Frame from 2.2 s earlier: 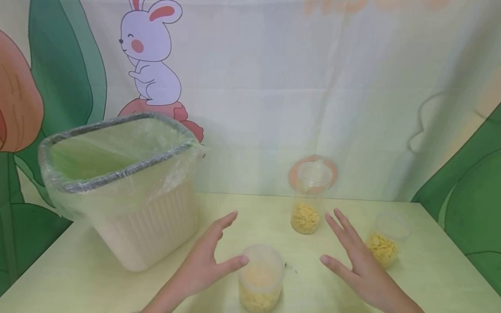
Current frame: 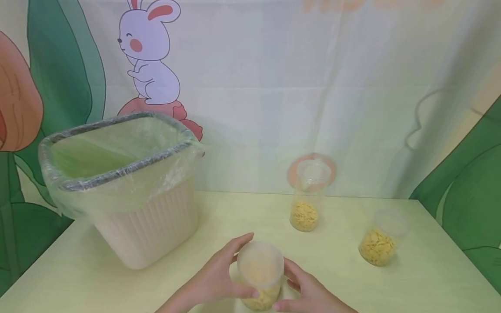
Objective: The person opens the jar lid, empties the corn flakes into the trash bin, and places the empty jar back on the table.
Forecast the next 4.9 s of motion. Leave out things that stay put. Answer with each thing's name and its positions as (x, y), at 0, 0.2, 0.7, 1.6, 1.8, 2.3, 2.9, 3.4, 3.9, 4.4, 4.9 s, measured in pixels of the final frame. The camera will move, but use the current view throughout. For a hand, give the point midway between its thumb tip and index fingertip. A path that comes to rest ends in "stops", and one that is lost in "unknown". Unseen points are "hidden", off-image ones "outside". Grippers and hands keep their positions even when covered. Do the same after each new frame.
clear plastic jar of corn flakes: (260, 282) (260, 282) (260, 282) (261, 281) (263, 279) (267, 274) (273, 268) (274, 267) stops
round translucent jar lid: (261, 263) (261, 262) (261, 263) (261, 262) (261, 259) (263, 255) stops
left hand: (256, 254) (257, 253) (257, 253) (258, 253) (258, 251) (260, 249) stops
right hand: (271, 265) (269, 267) (263, 265) (264, 268) (265, 269) (270, 263) (276, 258) stops

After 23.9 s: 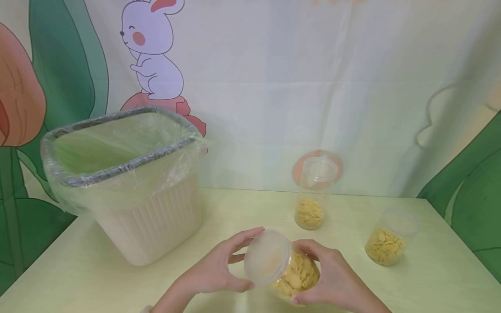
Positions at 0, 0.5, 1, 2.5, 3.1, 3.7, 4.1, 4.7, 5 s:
clear plastic jar of corn flakes: (287, 267) (287, 266) (287, 266) (290, 264) (294, 259) (303, 250) (310, 245) (311, 244) hidden
round translucent jar lid: (267, 256) (267, 256) (267, 256) (264, 253) (257, 250) (247, 250) (246, 252) (250, 265) (249, 268)
left hand: (260, 247) (260, 247) (261, 248) (257, 247) (251, 243) (242, 242) (240, 245) (244, 254) (245, 258)
right hand: (285, 264) (286, 263) (286, 263) (288, 262) (293, 257) (303, 247) (311, 242) (312, 240) unknown

